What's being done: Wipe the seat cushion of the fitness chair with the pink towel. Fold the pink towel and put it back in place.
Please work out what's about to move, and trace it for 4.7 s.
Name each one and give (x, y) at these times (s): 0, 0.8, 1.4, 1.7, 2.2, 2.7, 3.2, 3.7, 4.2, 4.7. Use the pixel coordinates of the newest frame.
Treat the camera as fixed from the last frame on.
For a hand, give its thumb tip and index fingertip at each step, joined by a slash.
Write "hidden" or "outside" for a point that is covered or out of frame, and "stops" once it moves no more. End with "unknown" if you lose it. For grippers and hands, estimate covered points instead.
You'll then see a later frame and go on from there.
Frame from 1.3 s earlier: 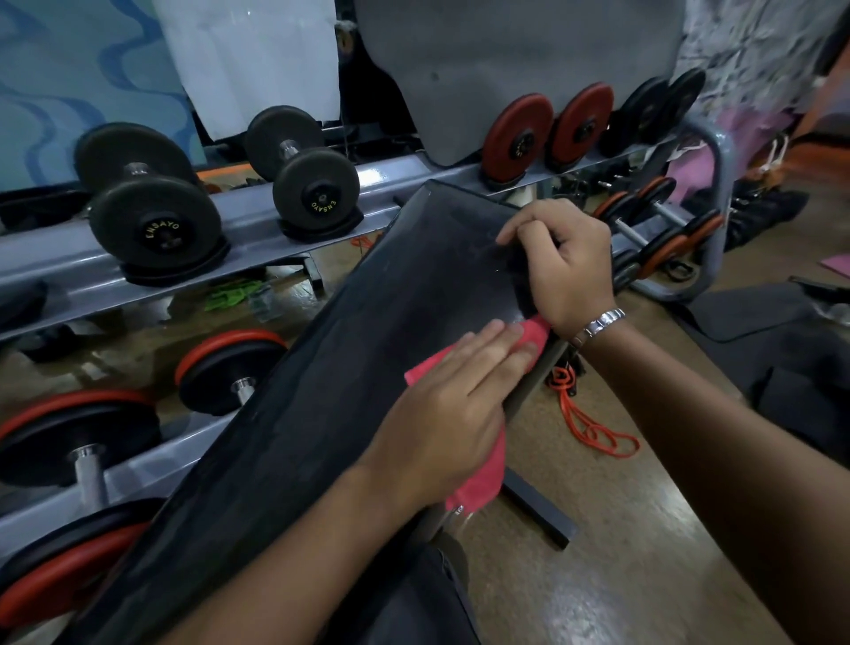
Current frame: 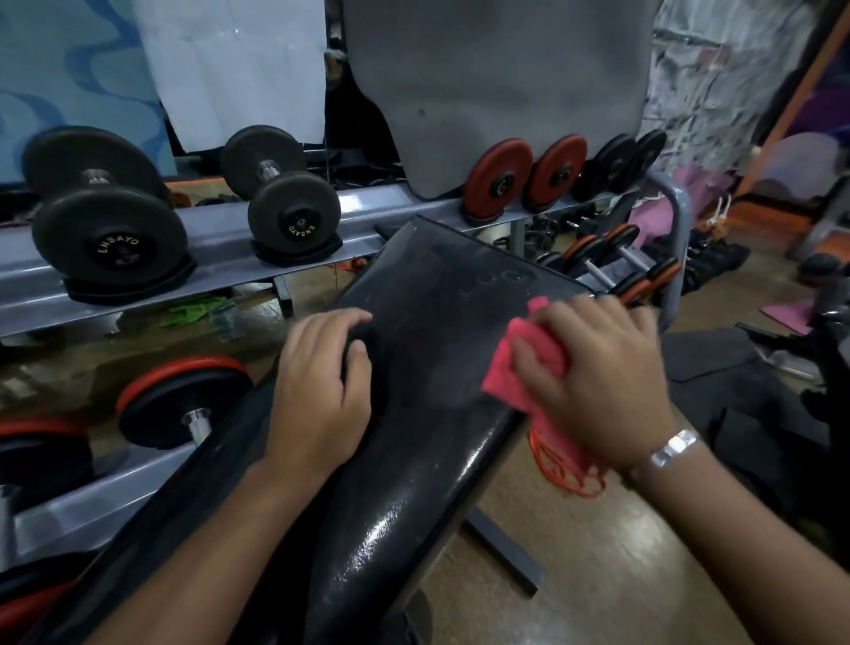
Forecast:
pink towel: (538, 379) (531, 343) (487, 317) (497, 300) (469, 297) (461, 295) (450, 266) (399, 288) (329, 388) outside
left hand: (352, 344)/(367, 318) (354, 351)/(362, 329) (352, 351)/(362, 330) (352, 353)/(364, 331) (350, 355)/(363, 337) (350, 356)/(363, 338) (350, 352)/(364, 338) (345, 351)/(356, 339) (186, 422)/(202, 417) outside
right hand: (521, 336)/(541, 328) (511, 285)/(532, 275) (462, 259)/(484, 250) (467, 239)/(487, 236) (432, 250)/(449, 236) (423, 260)/(426, 245) (423, 225)/(415, 218) (370, 250)/(359, 260) (284, 340)/(274, 351) outside

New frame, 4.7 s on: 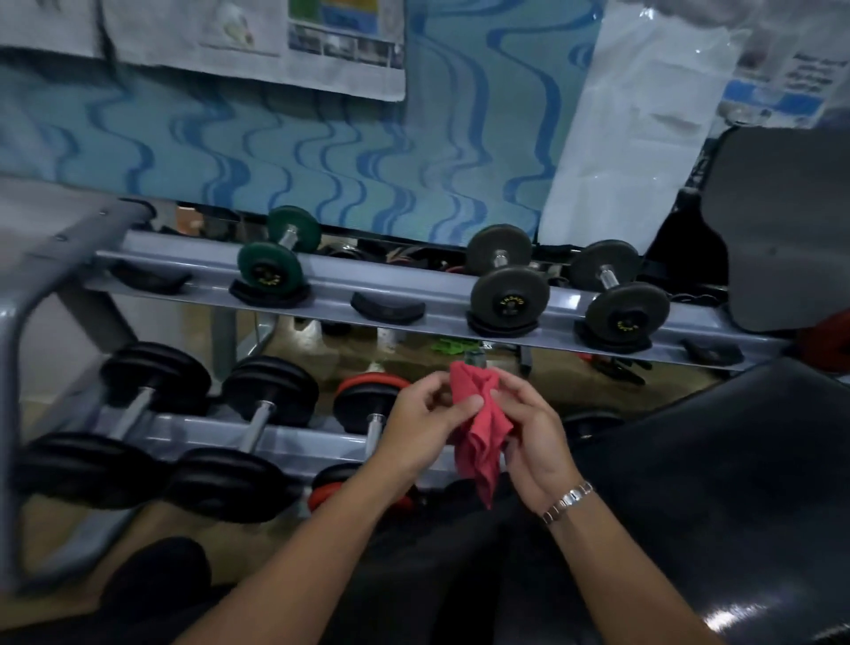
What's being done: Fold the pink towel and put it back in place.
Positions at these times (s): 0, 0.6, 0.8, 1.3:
pink towel: (479, 426) (321, 449) (276, 467) (151, 512)
left hand: (479, 400)/(476, 387) (310, 384)/(309, 399) (262, 442)/(257, 422) (73, 531)/(102, 507)
right hand: (490, 395)/(483, 373) (337, 432)/(331, 428) (279, 442)/(277, 434) (207, 500)/(180, 488)

